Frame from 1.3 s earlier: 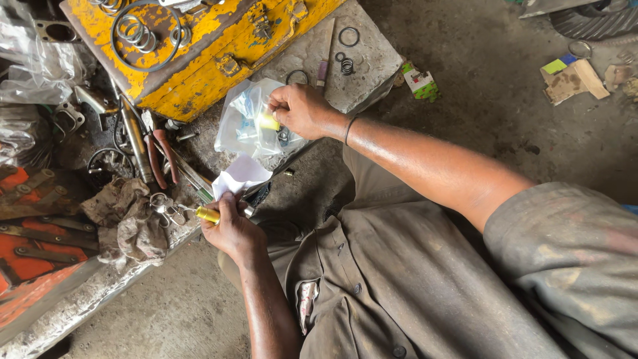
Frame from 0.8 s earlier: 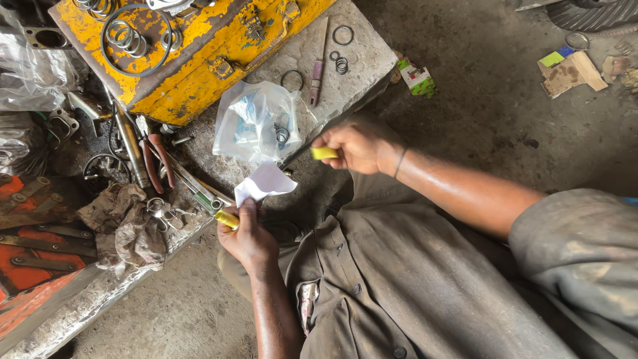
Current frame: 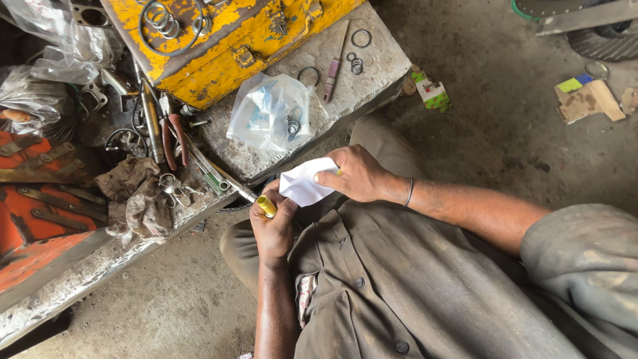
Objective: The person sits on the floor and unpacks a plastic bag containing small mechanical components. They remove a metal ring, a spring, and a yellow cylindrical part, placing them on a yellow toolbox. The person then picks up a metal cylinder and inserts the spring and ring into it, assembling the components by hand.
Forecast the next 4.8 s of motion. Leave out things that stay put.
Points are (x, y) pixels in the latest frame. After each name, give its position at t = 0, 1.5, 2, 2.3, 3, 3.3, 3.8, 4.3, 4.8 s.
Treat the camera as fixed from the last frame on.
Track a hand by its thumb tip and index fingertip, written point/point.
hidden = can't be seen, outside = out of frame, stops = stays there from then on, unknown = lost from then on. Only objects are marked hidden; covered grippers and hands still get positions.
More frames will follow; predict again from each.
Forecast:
yellow cylindrical part: (266, 206) (176, 210) (166, 214) (163, 206) stops
small yellow sachet: (339, 172) (286, 199) hidden hidden hidden hidden hidden hidden hidden
red-handled pliers: (171, 132) (171, 132) (171, 132) (171, 132) (169, 126) (168, 123) (166, 120) (177, 126) (184, 99)
green-handled screwdriver: (208, 177) (208, 177) (208, 177) (208, 177) (208, 177) (208, 177) (194, 191) (187, 191) (187, 191)
left hand: (291, 201)/(286, 210) (184, 196)/(177, 206) (165, 201)/(162, 212) (163, 195)/(157, 205) (160, 191)/(156, 201) (160, 192)/(155, 202) stops
right hand: (316, 178)/(315, 172) (269, 208)/(264, 203) (197, 177)/(182, 168) (154, 141)/(149, 136) (155, 165)/(155, 163) (120, 155)/(119, 154) (189, 135)/(193, 125) (188, 130)/(189, 130) (191, 130)/(187, 131)

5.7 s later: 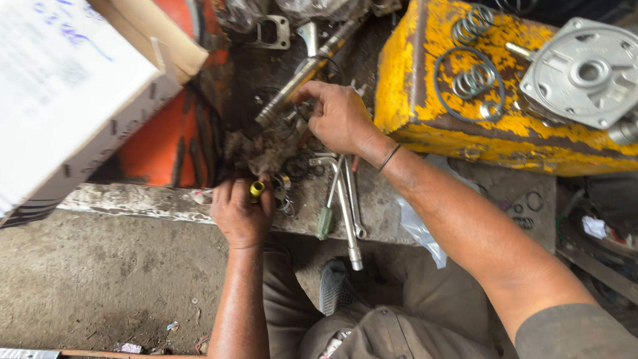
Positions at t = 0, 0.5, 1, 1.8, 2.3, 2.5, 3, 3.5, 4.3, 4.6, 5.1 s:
yellow cylindrical part: (256, 188) (260, 191) (258, 191) (249, 185) (169, 207) (171, 206) (220, 205) (227, 197) (165, 326) (265, 349) outside
stained cloth rag: (257, 155) (257, 155) (257, 155) (257, 155) (257, 155) (257, 155) (257, 155) (229, 139) (278, 167) (269, 300) (384, 301)
black coil spring: hidden hidden hidden (436, 209) (476, 210) (466, 214) (439, 225) (408, 238) stops
left hand: (265, 176)/(253, 182) (268, 178)/(256, 183) (265, 178)/(252, 182) (258, 175)/(247, 184) (188, 205)/(186, 207) (188, 196)/(187, 198) (237, 194)/(228, 191) (245, 193)/(232, 190) (215, 284)/(228, 231) outside/(313, 339) (380, 353)/(379, 324)
right hand: (314, 114)/(301, 107) (237, 105)/(247, 104) (236, 111)/(248, 107) (455, 216)/(444, 208) (476, 206)/(467, 198) (418, 227)/(407, 222) (389, 218)/(377, 212) (401, 267)/(388, 256) (370, 279)/(361, 273) (377, 321)/(360, 308) outside/(399, 341)

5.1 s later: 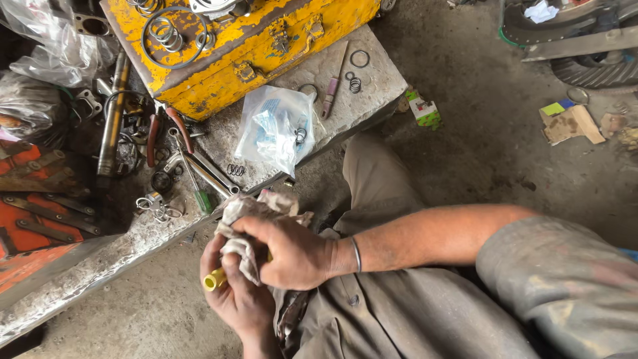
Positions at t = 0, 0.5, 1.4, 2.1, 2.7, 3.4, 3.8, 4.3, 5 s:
yellow cylindrical part: (213, 280) (225, 264) (254, 258) (274, 258) (255, 258) (270, 255) (273, 255) (271, 248) (253, 231)
small yellow sachet: hidden (285, 248) (294, 218) hidden hidden hidden hidden hidden (306, 201)
stained cloth rag: (254, 224) (252, 228) (276, 244) (279, 237) (281, 247) (306, 234) (393, 98) (185, 106) (223, 126)
left hand: (229, 260)/(224, 242) (238, 243)/(235, 234) (267, 245)/(271, 236) (282, 245)/(276, 239) (271, 243)/(275, 233) (285, 244)/(282, 226) (290, 244)/(290, 235) (285, 248)/(282, 232) (250, 236)/(266, 220)
right hand: (248, 268)/(229, 244) (268, 258)/(242, 227) (274, 231)/(277, 222) (296, 239)/(290, 239) (284, 221)/(285, 224) (302, 205)/(303, 207) (418, 43)/(415, 52) (193, 65)/(202, 76) (276, 184)/(273, 187)

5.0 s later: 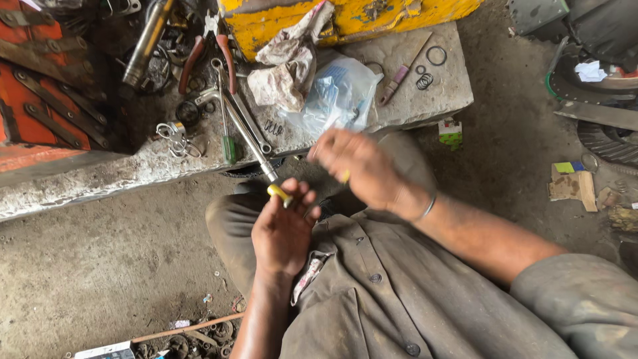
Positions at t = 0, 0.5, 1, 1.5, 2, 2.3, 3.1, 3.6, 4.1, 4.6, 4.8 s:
yellow cylindrical part: (278, 192) (294, 197) (298, 196) (303, 204) (309, 202) (317, 204) (321, 200) (327, 198) (329, 208) (325, 210) (329, 206)
small yellow sachet: (345, 177) (313, 214) (314, 216) (307, 234) (309, 235) (309, 235) (313, 230) (321, 232) (320, 240) stops
short tapered black spring: (425, 82) (425, 82) (425, 82) (425, 82) (425, 82) (425, 82) (396, 100) (335, 189) (335, 206) (328, 209) (332, 206)
left hand: (274, 197)/(294, 185) (290, 198)/(307, 190) (288, 198)/(311, 186) (281, 199)/(303, 191) (287, 199)/(308, 193) (299, 202)/(318, 198) (305, 194)/(323, 194) (317, 198)/(325, 191) (316, 201)/(332, 192) (310, 199)/(329, 188) (316, 199)/(330, 186)
right hand: (320, 151)/(315, 153) (330, 184)/(326, 186) (354, 189)/(348, 193) (349, 229)/(353, 230) (371, 180)/(374, 188) (415, 88)/(424, 75) (388, 110)/(402, 97) (341, 194)/(339, 189) (341, 208)/(333, 199) (329, 216)/(334, 201) (332, 212)/(336, 199)

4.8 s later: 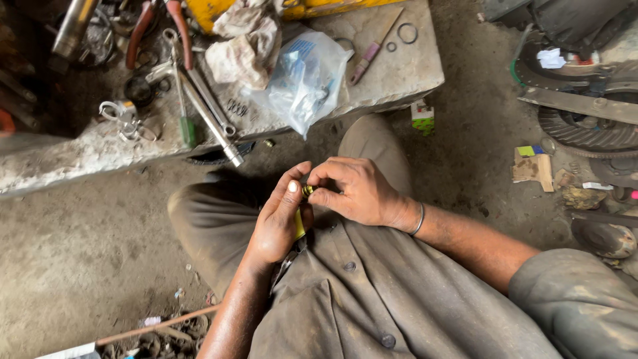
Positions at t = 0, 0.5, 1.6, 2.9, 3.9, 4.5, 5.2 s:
yellow cylindrical part: (308, 189) hidden (445, 58) stops
small yellow sachet: (299, 225) hidden (401, 72) hidden hidden hidden (404, 65)
short tapered black spring: (311, 189) hidden (440, 62) stops
left hand: (293, 183)/(308, 169) (415, 89)/(403, 91) (400, 85)/(399, 46) outside outside outside outside
right hand: (311, 196)/(315, 182) (411, 98)/(410, 95) (433, 115)/(436, 104) (375, 70)/(367, 67) (375, 67)/(363, 62) (369, 63)/(364, 63) outside

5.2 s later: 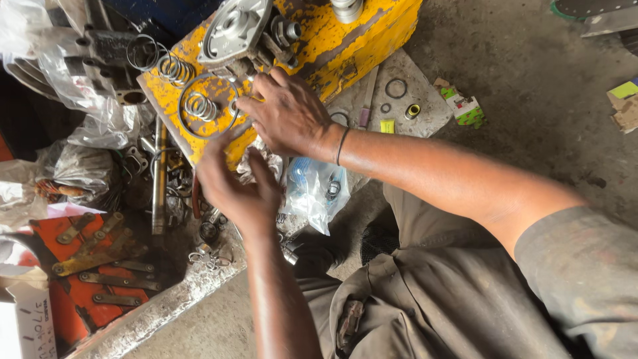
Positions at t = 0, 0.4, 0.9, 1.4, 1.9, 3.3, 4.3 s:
small round metal cap: (237, 107) (243, 118) (321, 231) (336, 247) (339, 253) (336, 248) (334, 250)
left hand: (248, 146)/(225, 132) (315, 215)/(306, 204) (325, 240)/(326, 230) (339, 252)/(340, 251) (349, 257)/(336, 245) (345, 248)/(337, 226) (337, 244)/(337, 229)
right hand: (259, 117)/(250, 105) (255, 118)/(250, 109) (327, 221)/(331, 220) (336, 203)/(337, 201) (326, 177)/(321, 175) (344, 241)/(349, 239) (343, 244)/(341, 240)

